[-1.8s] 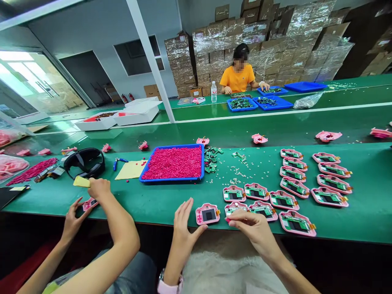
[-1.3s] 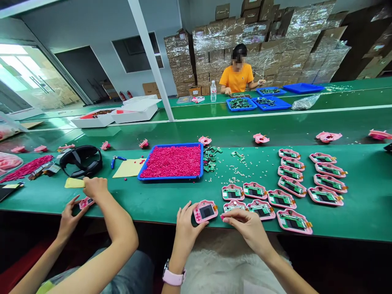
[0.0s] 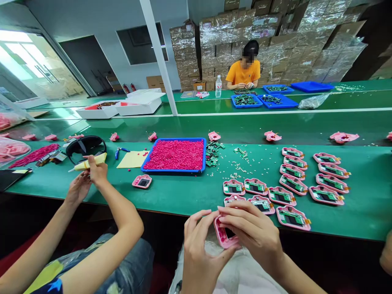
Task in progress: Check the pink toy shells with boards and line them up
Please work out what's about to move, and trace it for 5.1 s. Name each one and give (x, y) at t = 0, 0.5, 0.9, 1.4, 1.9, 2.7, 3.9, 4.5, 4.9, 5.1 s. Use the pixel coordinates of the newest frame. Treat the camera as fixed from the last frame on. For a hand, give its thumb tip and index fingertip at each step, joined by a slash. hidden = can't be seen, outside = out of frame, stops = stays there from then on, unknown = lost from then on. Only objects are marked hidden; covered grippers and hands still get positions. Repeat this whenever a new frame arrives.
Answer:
pink toy shell with screen: (227, 232) (226, 224) (208, 222) (200, 229) (205, 225) (199, 204) (203, 198) stops
green circuit board: hidden hidden hidden hidden hidden hidden (222, 174) (224, 186) (217, 195) (209, 199)
left hand: (234, 243)/(218, 217) (231, 238)/(215, 209) (208, 235)/(196, 213) (87, 173)/(89, 162) (203, 236)/(193, 216) (197, 211)/(190, 200) (201, 204)/(194, 193) (185, 194)/(191, 187) (185, 203)/(187, 188) (201, 211)/(197, 194)
right hand: (226, 225)/(216, 221) (216, 214)/(212, 208) (214, 147)/(211, 146) (211, 150)/(211, 146) (222, 155)/(219, 152) (216, 167)/(223, 167) (224, 166)/(223, 164) (230, 183)/(227, 176) (222, 200)/(220, 189) (215, 203)/(212, 194)

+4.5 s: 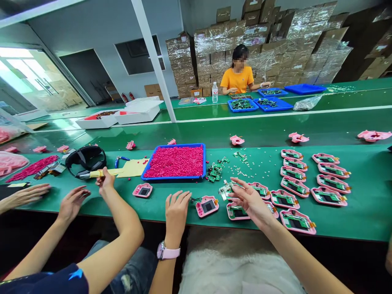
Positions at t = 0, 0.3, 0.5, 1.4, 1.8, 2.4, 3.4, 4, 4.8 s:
pink toy shell with screen: (207, 207) (207, 207) (208, 206) (214, 225) (219, 231) (216, 235) (218, 209) stops
green circuit board: (227, 191) (219, 200) (212, 206) (216, 225) (219, 230) (215, 234) (218, 209) stops
green circuit board: (193, 200) (187, 202) (187, 202) (187, 202) (187, 202) (187, 202) (191, 201) (185, 198) (212, 230)
left hand: (187, 201)/(193, 194) (188, 210)/(189, 194) (205, 218)/(199, 200) (212, 242)/(199, 213) (217, 248)/(208, 219) (215, 231)/(211, 224) (188, 202)/(189, 192) (181, 202)/(185, 200) (192, 224)/(190, 211)
right hand: (232, 188)/(229, 181) (225, 206)/(223, 195) (218, 209)/(215, 200) (224, 229)/(221, 218) (227, 235)/(224, 225) (226, 233)/(223, 212) (235, 245)/(226, 241) (221, 234)/(211, 230) (227, 233)/(220, 220)

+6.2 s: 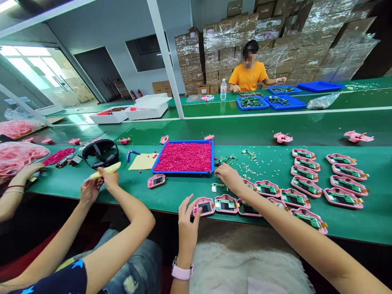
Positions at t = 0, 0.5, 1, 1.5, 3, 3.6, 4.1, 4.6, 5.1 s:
pink toy shell with screen: (203, 207) (204, 206) (204, 206) (204, 206) (216, 224) (204, 222) (205, 219) (214, 222) (221, 228)
green circuit board: (219, 187) (219, 187) (219, 187) (219, 187) (219, 187) (219, 187) (218, 193) (216, 221) (220, 227)
left hand: (199, 209)/(199, 199) (211, 221)/(212, 218) (212, 227)/(213, 223) (207, 220)/(202, 210) (218, 232)/(210, 216) (206, 231)/(194, 214) (207, 229)/(194, 211) (218, 234)/(205, 212) (227, 244)/(212, 211)
right hand: (216, 176)/(215, 178) (219, 228)/(209, 224) (217, 228)/(211, 225) (218, 219)/(211, 219) (210, 216)/(209, 216) (227, 189)/(227, 186) (227, 198)/(225, 195) (227, 221)/(218, 214) (231, 231)/(224, 221)

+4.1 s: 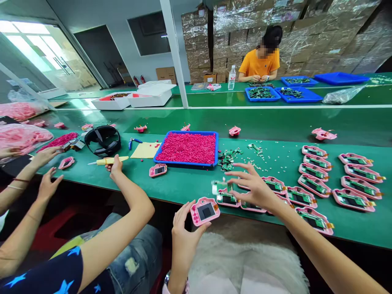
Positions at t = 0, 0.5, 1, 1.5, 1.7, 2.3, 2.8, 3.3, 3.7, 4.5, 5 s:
pink toy shell with screen: (205, 212) (215, 215) (223, 222) (224, 225) (223, 220) (208, 191) (228, 180) stops
pink toy shell with screen: (158, 170) (158, 170) (158, 170) (158, 170) (158, 170) (158, 170) (158, 170) (157, 170) (185, 183) (200, 190) (200, 190)
green circuit board: (220, 186) (218, 215) (222, 221) (224, 224) (223, 219) (208, 190) (228, 180) stops
small magenta button: hidden hidden hidden hidden hidden hidden hidden hidden hidden (232, 218) (241, 221)
left hand: (207, 221)/(194, 203) (218, 226)/(205, 204) (228, 237)/(212, 204) (222, 219)/(218, 210) (221, 213)/(216, 206) (207, 187)/(203, 184) (224, 176)/(219, 171) (175, 174)/(163, 168) (198, 195)/(192, 185) (232, 218)/(234, 217) (240, 228)/(239, 231)
right hand: (229, 192)/(227, 188) (228, 215)/(219, 207) (232, 225)/(225, 215) (234, 226)/(225, 217) (233, 217)/(227, 205) (237, 210)/(231, 198) (261, 184)/(255, 182) (247, 183)/(242, 182) (214, 167)/(214, 164) (233, 220)/(232, 220) (240, 231)/(236, 230)

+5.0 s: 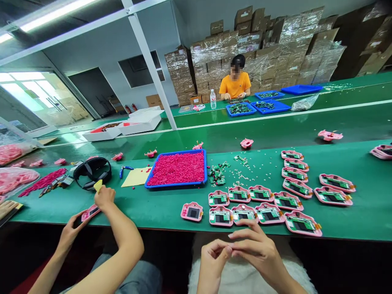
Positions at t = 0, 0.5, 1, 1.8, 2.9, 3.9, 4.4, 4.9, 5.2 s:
pink toy shell with screen: (192, 212) (193, 212) (206, 219) (227, 242) (229, 244) (232, 247) (213, 239) (205, 246) (209, 241)
small magenta button: (235, 239) (245, 241) (224, 237) hidden hidden hidden hidden hidden hidden
left hand: (233, 248)/(236, 252) (195, 222)/(188, 200) (206, 229)/(196, 213) (233, 254)/(219, 229) (236, 252)/(221, 230) (240, 263)/(222, 232) (218, 254)/(201, 231) (208, 259)/(195, 238) (210, 253)/(196, 233)
right hand: (234, 251)/(230, 250) (246, 246)/(244, 245) (227, 238)/(223, 238) (226, 236)/(217, 235) (226, 237)/(222, 240) (223, 233)/(222, 233) (218, 184)/(218, 181) (224, 174)/(220, 172) (230, 171)/(230, 169)

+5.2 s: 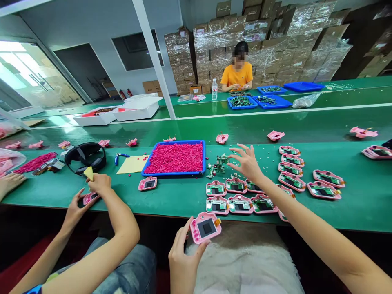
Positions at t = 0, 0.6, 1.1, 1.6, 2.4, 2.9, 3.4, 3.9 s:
pink toy shell with screen: (206, 228) (217, 212) (216, 212) (211, 213) (203, 225) (200, 227) (214, 226) (230, 237)
green circuit board: hidden hidden hidden hidden (212, 168) (217, 171) (217, 227) (229, 238)
left hand: (206, 238)/(193, 220) (215, 223)/(204, 202) (214, 222)/(203, 202) (211, 221)/(199, 205) (203, 234)/(191, 216) (200, 235)/(189, 217) (216, 237)/(201, 214) (231, 254)/(217, 219)
right hand: (228, 163)/(228, 161) (226, 168)/(225, 165) (228, 159)/(225, 160) (221, 163)/(223, 162) (216, 174)/(216, 167) (223, 175)/(223, 173) (228, 228)/(219, 218) (243, 244)/(234, 229)

